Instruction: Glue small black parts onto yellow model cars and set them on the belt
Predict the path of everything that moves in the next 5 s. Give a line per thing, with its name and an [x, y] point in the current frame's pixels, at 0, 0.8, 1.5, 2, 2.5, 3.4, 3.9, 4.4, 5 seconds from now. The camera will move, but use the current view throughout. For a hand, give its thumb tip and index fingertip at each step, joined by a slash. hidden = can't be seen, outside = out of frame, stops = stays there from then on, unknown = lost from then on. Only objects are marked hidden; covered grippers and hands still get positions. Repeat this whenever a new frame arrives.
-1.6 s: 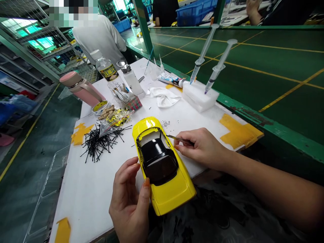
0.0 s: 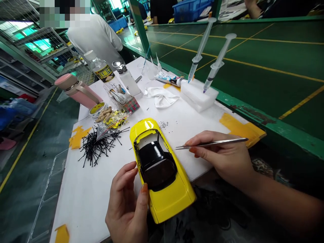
metal tweezers: [212, 143] [210, 149] [210, 150] [212, 150] [210, 151] [224, 149] [211, 154] stops
right hand: [186, 147]/[188, 146] [187, 150]/[185, 151] [187, 151]/[184, 154] [189, 150]/[186, 152] [187, 151]/[184, 154] [196, 146]/[195, 148] [189, 152]/[185, 156] stops

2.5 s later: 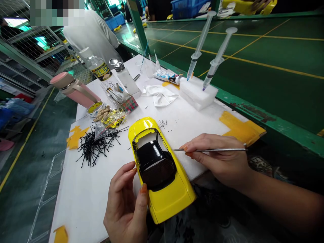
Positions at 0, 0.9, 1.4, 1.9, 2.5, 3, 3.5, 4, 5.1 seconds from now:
metal tweezers: [210, 150] [224, 148] [211, 153] [211, 152] [210, 151] [210, 151] [212, 151] [210, 152] [210, 149]
right hand: [187, 150]/[183, 153] [196, 145]/[195, 147] [188, 151]/[185, 155] [188, 152]/[185, 155] [188, 150]/[184, 153] [187, 150]/[182, 154] [188, 149]/[184, 152] stops

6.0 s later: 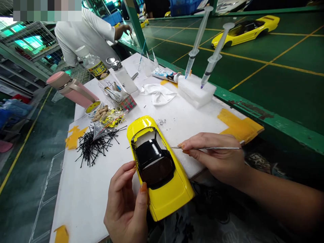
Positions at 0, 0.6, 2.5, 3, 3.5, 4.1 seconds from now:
metal tweezers: [207, 148] [210, 145] [102, 43] [196, 144] [186, 171] [191, 175]
white cloth: [159, 94] [159, 94] [124, 66] [215, 168] [213, 148] [215, 146]
right hand: [185, 148]/[181, 150] [188, 146]/[185, 149] [105, 50]/[107, 48] [202, 135]/[176, 138] [192, 156]/[170, 149] [195, 157]/[172, 150]

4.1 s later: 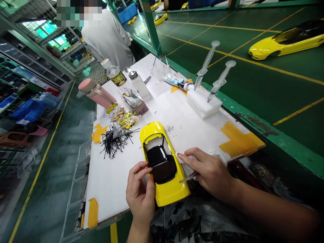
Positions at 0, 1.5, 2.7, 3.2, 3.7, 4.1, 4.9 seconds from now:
yellow model car: [163, 163] [158, 164] stops
metal tweezers: [190, 178] [183, 171] [185, 171] [184, 172] [186, 175] [188, 177] [186, 173]

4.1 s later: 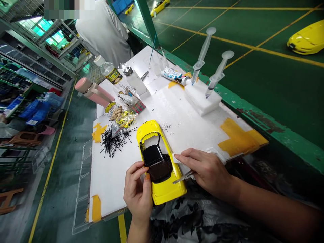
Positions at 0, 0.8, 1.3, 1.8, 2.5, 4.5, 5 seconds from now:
metal tweezers: [185, 177] [183, 172] [182, 170] [180, 170] [132, 25] outside outside
white cloth: [210, 156] [205, 155] [207, 156] [207, 156] [152, 65] [157, 85] [157, 85]
right hand: [192, 160]/[173, 157] [190, 160]/[172, 156] [190, 158]/[172, 154] [190, 158]/[172, 153] [140, 48]/[133, 45] outside outside

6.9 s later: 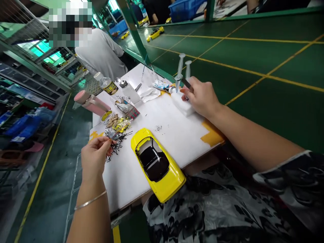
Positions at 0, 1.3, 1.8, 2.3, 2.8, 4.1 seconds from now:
metal tweezers: hidden [231, 117] [203, 141] [183, 158] [178, 161] [191, 139]
clear glue syringe with purple tip: hidden [219, 130] [192, 156] [172, 175] [169, 176] [183, 153]
thin black plastic strip: [113, 142] [153, 144] [124, 147] stops
left hand: [112, 140]/[110, 140] [153, 175]/[157, 154] [131, 161]/[128, 148] [129, 153]/[129, 147] stops

